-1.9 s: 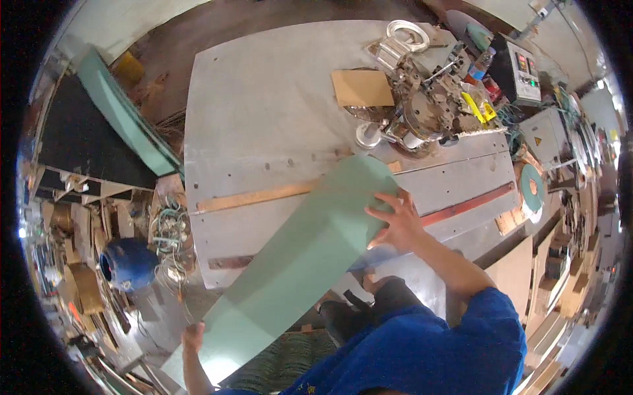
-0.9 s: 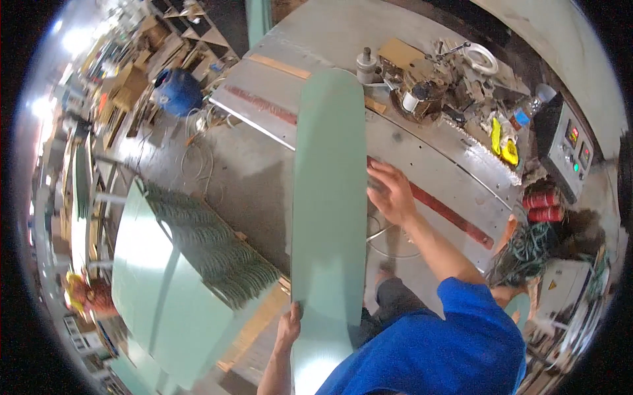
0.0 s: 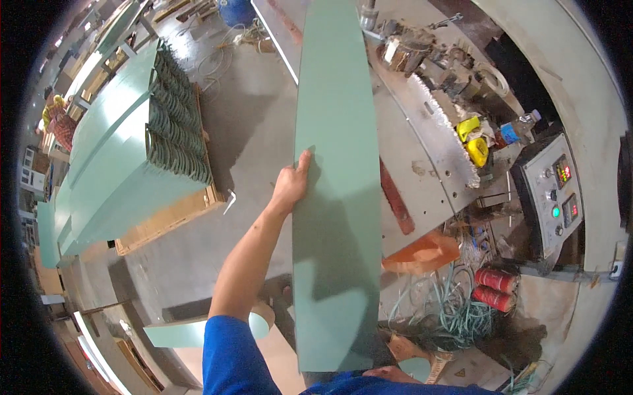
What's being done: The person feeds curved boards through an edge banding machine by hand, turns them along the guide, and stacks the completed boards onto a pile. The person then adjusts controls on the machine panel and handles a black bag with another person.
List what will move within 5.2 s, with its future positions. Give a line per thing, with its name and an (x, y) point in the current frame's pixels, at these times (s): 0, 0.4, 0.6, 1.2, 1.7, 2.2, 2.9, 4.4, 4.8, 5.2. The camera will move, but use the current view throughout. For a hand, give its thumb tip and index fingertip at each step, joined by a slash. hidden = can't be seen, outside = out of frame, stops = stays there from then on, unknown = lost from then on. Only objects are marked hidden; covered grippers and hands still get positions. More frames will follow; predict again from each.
long green board with rounded end: (336, 178) (352, 150) (353, 134) (348, 100) (341, 76) (335, 60) (328, 36) (321, 4) (319, 4) (303, 2)
left hand: (309, 151)/(304, 176) (319, 126)/(311, 149) (324, 114)/(317, 132) (311, 95)/(330, 79) (306, 73)/(324, 58) (303, 51)/(319, 39) (298, 25)/(314, 16) outside outside outside
right hand: (372, 372)/(365, 373) (373, 346)/(370, 345) (382, 334)/(385, 330) (397, 316)/(400, 318) (406, 276)/(414, 274) (405, 226)/(416, 229) (384, 175)/(396, 189) (345, 75)/(367, 89) (338, 54)/(353, 59) (335, 40)/(349, 43)

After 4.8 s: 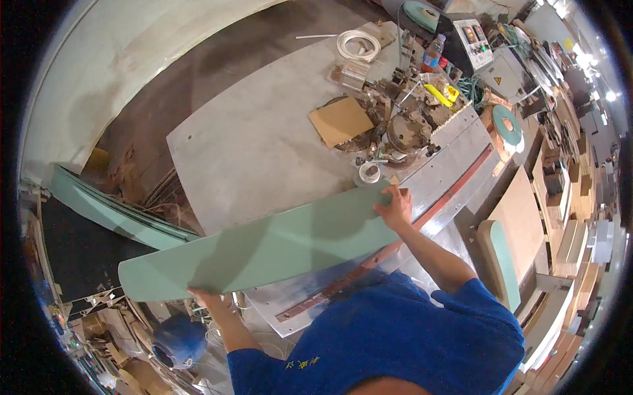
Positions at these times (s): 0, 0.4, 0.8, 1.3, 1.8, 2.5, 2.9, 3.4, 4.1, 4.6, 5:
long green board with rounded end: (267, 249) (255, 270) (250, 289) (283, 320) (288, 298) (300, 260) (308, 255) (307, 238) (411, 279) (455, 363) (459, 393)
left hand: (185, 284)/(198, 279) (189, 312)/(195, 304) (210, 335)/(212, 335) (228, 356)/(229, 352) (223, 329)/(201, 340) (249, 303)/(232, 299) (246, 298)/(232, 295) (221, 296)/(206, 283) (328, 296)/(334, 272) (404, 363)/(408, 345) (434, 344)/(447, 330)
right hand: (378, 207)/(387, 191) (360, 214)/(369, 198) (335, 208)/(342, 193) (392, 225)/(399, 209) (407, 215)/(423, 212) (419, 210)/(420, 182) (433, 178)/(424, 167) (430, 243)/(429, 235) (395, 318)/(386, 298) (439, 376)/(435, 364) outside/(449, 394)

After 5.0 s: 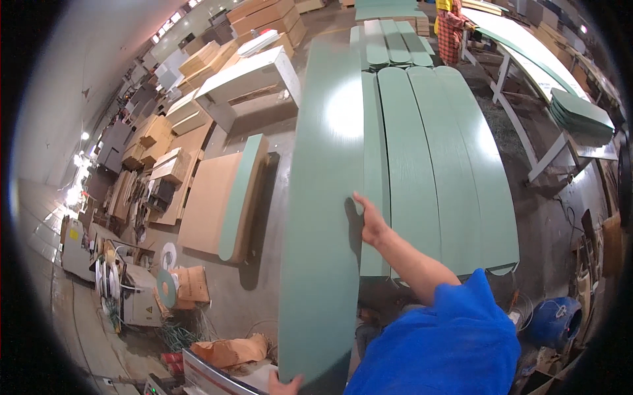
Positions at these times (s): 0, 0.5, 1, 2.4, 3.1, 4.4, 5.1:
long green board with rounded end: (322, 212) (343, 199) (358, 165) (405, 155) (405, 155) hidden hidden
long green board with rounded end: (239, 196) (239, 196) (239, 196) (239, 196) (239, 196) (246, 190) (213, 181)
left hand: (297, 373)/(281, 364) (316, 278)/(307, 277) (341, 232)/(331, 237) (291, 324)/(295, 324) (226, 271)/(229, 274) (247, 211)/(243, 205) (217, 208)/(218, 211)
right hand: (352, 197)/(341, 204) (361, 199)/(368, 199) (371, 168)/(376, 166) (277, 305)/(281, 298) (228, 240)/(234, 233) (256, 188)/(265, 189) (216, 188)/(213, 181)

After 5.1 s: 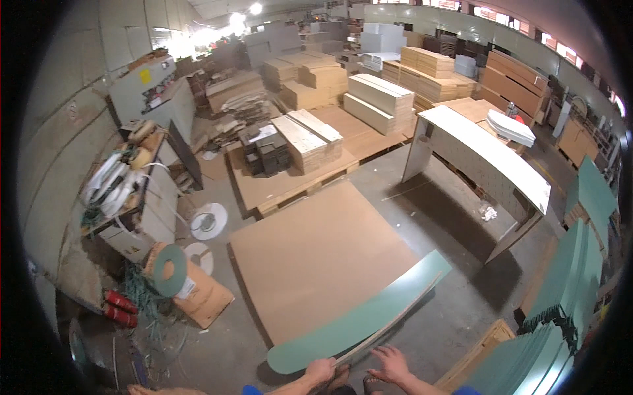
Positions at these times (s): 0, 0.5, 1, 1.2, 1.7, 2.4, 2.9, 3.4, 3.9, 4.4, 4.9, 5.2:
long green board with rounded end: (366, 318) outside (141, 379) (166, 386) hidden hidden hidden hidden hidden hidden hidden hidden
left hand: (334, 365)/(332, 363) outside outside unknown
right hand: (370, 369)/(374, 350) outside outside outside outside/(181, 394) outside (134, 382)/(129, 372) unknown

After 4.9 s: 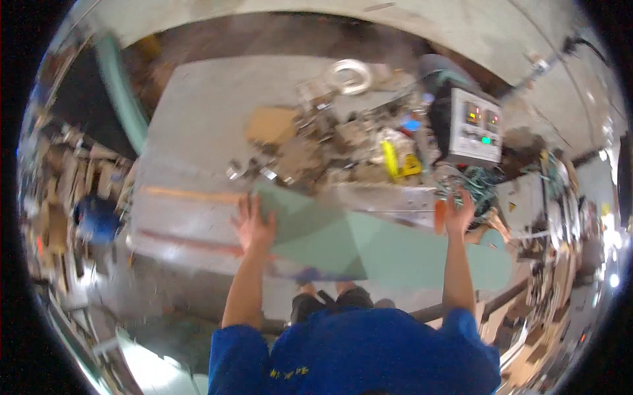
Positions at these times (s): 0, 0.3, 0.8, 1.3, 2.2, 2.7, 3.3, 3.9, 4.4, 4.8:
long green board with rounded end: (376, 247) (367, 241) (366, 235) (366, 241) (358, 239) (348, 237) (312, 232) (315, 232) (302, 229) (277, 220)
left hand: (272, 214)/(254, 194) (274, 210)/(256, 189) (271, 212)/(255, 190) (267, 210)/(249, 191) (276, 210)/(255, 194) (260, 210)/(239, 196) (223, 200)/(207, 185) (294, 266)/(303, 238) (264, 258)/(271, 228) (243, 250)/(250, 222)
right hand: (451, 193)/(459, 186) (456, 278)/(455, 286) (457, 265)/(450, 263) (471, 266)/(472, 274) (473, 268)/(474, 275) (471, 264)/(472, 270) (450, 269)/(455, 280) (423, 283)/(440, 285) (438, 283)/(457, 263) (427, 280)/(452, 263)

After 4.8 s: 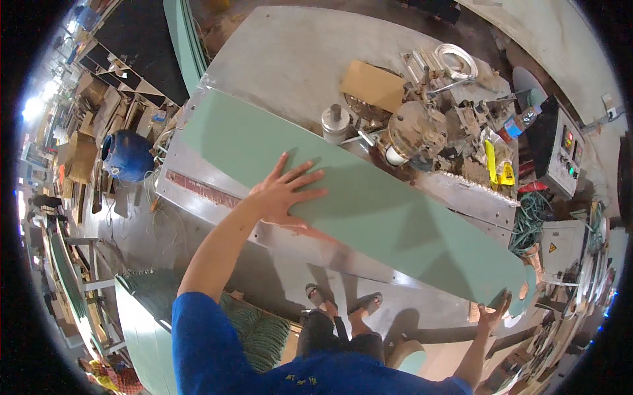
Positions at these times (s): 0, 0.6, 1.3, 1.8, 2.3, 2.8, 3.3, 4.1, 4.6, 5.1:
long green board with rounded end: (351, 197) (324, 183) (296, 174) (284, 166) (267, 156) (248, 145) (235, 142) (223, 189) (250, 249) (292, 278)
left hand: (305, 224)/(325, 192) (267, 202)/(287, 169) (228, 183)/(246, 151) (203, 165)/(221, 133) (184, 151)/(202, 119) (189, 99)/(191, 76) (199, 98)/(193, 94) (147, 166)/(141, 168) (166, 295)/(164, 303) (260, 370)/(265, 376)
right hand: (479, 302)/(506, 290) (464, 295)/(494, 282) (435, 291)/(469, 271) (402, 281)/(443, 264) (372, 268)/(416, 254) (342, 252)/(387, 238) (311, 234)/(356, 221) (286, 235)/(317, 205) (316, 246)/(320, 200) (345, 229)/(339, 191)

